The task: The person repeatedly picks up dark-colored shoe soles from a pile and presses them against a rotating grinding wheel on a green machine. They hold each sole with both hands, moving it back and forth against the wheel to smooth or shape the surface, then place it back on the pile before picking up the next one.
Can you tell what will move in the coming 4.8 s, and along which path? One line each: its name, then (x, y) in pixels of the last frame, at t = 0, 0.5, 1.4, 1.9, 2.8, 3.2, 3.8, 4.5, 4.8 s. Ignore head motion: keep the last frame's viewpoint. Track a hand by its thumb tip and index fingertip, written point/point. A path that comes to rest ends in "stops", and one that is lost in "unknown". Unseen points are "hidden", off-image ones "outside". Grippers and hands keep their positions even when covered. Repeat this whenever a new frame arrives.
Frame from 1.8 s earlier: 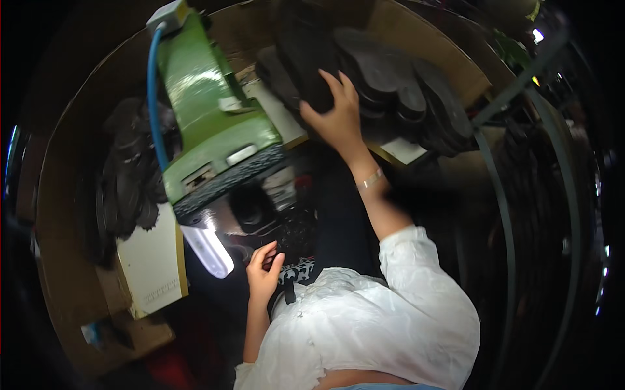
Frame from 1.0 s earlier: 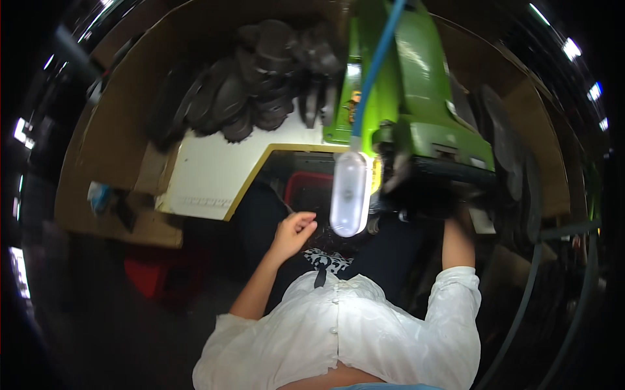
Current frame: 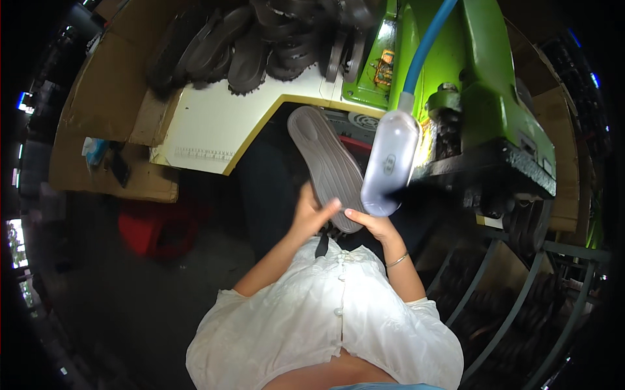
dark brown shoe sole: (327, 168) (393, 216) (413, 216) (392, 207) (365, 208) (409, 221) (439, 212) (404, 208) (363, 203)
left hand: (339, 203)/(320, 175) (399, 220)/(398, 197) (374, 219)/(375, 202) (325, 208)/(329, 192) (297, 233)/(300, 216) (397, 202)/(394, 182) (367, 208)/(369, 194) (319, 211)/(321, 198) (261, 196)/(263, 181)
right hand: (349, 212)/(347, 202) (341, 243)/(340, 229) (488, 236)/(488, 213) (464, 228)/(460, 205) (399, 203)/(402, 181) (394, 212)/(401, 191) (493, 220)/(492, 203) (482, 201)/(477, 169) (429, 218)/(424, 184)

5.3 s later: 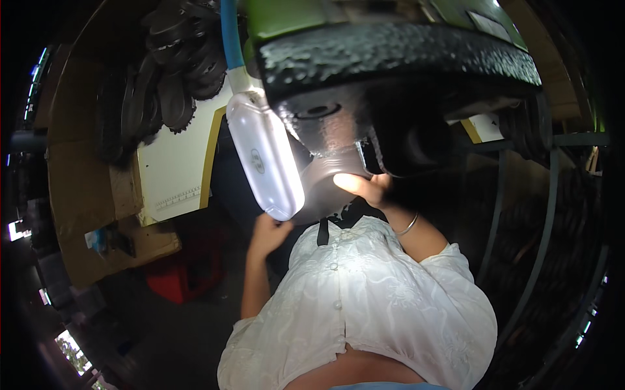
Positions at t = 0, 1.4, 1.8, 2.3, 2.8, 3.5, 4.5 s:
dark brown shoe sole: (320, 190) (332, 190) (310, 216) (279, 195) (212, 190) (162, 174) (162, 174)
dark brown shoe sole: (175, 100) (175, 100) (175, 100) (175, 100) (175, 100) (167, 92) (350, 168)
left hand: (290, 223)/(290, 211) (323, 185)/(310, 165) (293, 196)/(293, 193) unknown
right hand: (341, 181)/(343, 130) (318, 191)/(322, 168) (345, 143)/(342, 145) (337, 199)/(328, 184) (362, 159)/(359, 172) (355, 159)/(353, 163) (360, 207)/(354, 186)

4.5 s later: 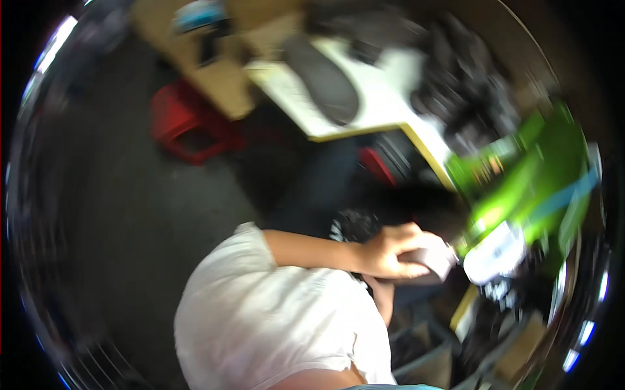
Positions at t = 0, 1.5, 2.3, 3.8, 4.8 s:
dark brown shoe sole: (420, 263) (434, 276) (404, 258) (436, 284) (411, 266)
left hand: (423, 269)/(435, 243) (391, 240)/(396, 226) (330, 237)/(336, 222) (379, 245)/(384, 235) (361, 259)/(369, 248)
right hand: (367, 276)/(379, 261) (461, 319)/(473, 305) (431, 271)/(441, 257) (464, 321)/(475, 302) (427, 271)/(454, 248)

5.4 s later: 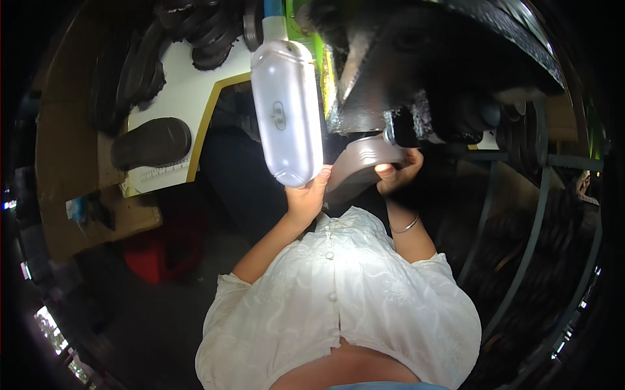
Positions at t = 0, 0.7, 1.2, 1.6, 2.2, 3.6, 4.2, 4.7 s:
dark brown shoe sole: (359, 166) (390, 164) (386, 168) (324, 187) (300, 176) (345, 165) (305, 153) (303, 136)
left hand: (327, 170)/(329, 168) (329, 173)/(332, 168) (312, 158)/(312, 155) (305, 196)/(310, 174) (221, 167)/(238, 139) (250, 184)/(236, 164) (213, 162)/(208, 152) (187, 162)/(174, 158)
right hand: (374, 168)/(382, 144) (488, 155)/(466, 124) (457, 174)/(440, 142) (330, 187)/(327, 173) (364, 164)/(352, 159) (414, 147)/(408, 127) (353, 153)/(356, 134) (374, 156)/(370, 134)

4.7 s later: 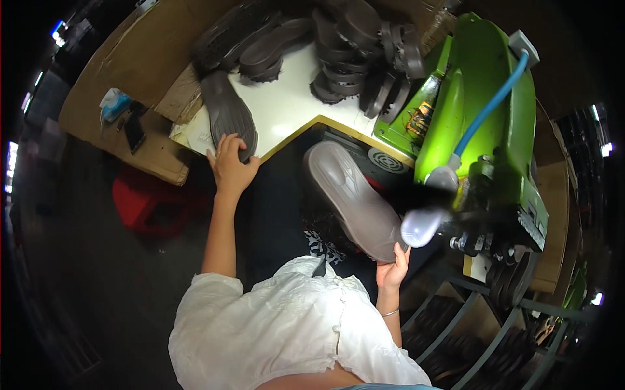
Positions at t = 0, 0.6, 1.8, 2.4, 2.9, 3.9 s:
dark brown shoe sole: (228, 115) (250, 147) stops
dark brown shoe sole: (355, 201) (276, 128) (232, 119) stops
dark brown shoe sole: (275, 44) (275, 44) (321, 222) (390, 249) (397, 258) (356, 240)
left hand: (253, 156)/(245, 144) (258, 180)/(232, 138) (320, 241)/(331, 194) (416, 249)/(410, 237) (375, 247)/(380, 235) (294, 227)/(301, 210)
right hand: (398, 246)/(402, 228) (386, 215)/(374, 192) (351, 262)/(358, 231) (333, 268)/(331, 257) (390, 300)/(391, 293) (428, 259)/(428, 234)

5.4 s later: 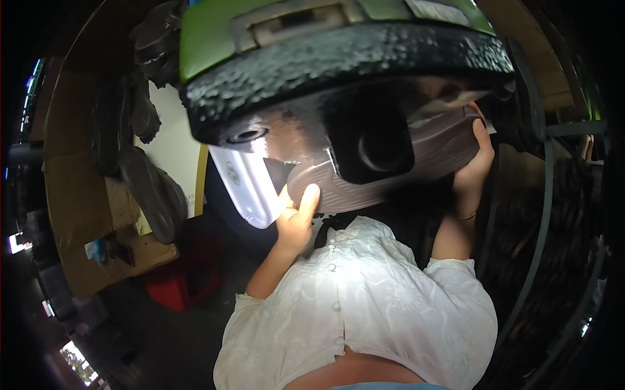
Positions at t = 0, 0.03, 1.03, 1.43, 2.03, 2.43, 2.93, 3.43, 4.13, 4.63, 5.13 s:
dark brown shoe sole: (389, 164) (387, 164) (291, 194) (302, 192) (386, 150) (529, 71) (531, 78) (531, 78) hidden hidden hidden
dark brown shoe sole: hidden hidden hidden hidden hidden hidden (153, 34) (102, 163) (358, 180) (385, 176) (347, 173)
left hand: (315, 188)/(316, 172) (312, 189)/(314, 173) (221, 220)/(213, 204) (265, 220)/(263, 211) (364, 213)/(357, 206) (359, 195)/(356, 177) (188, 80)/(155, 90) (117, 193)/(84, 240) (363, 176)/(349, 156) (339, 191)/(332, 169) (289, 197)/(286, 181)
right hand: (478, 127)/(470, 106) (478, 123)/(469, 103) (370, 168)/(360, 136) (333, 186)/(334, 133) (367, 171)/(416, 116) (505, 108)/(541, 85) (410, 130)/(409, 115) (374, 165)/(376, 156) (336, 225)/(332, 208) (452, 178)/(455, 157) (458, 132)/(450, 108)

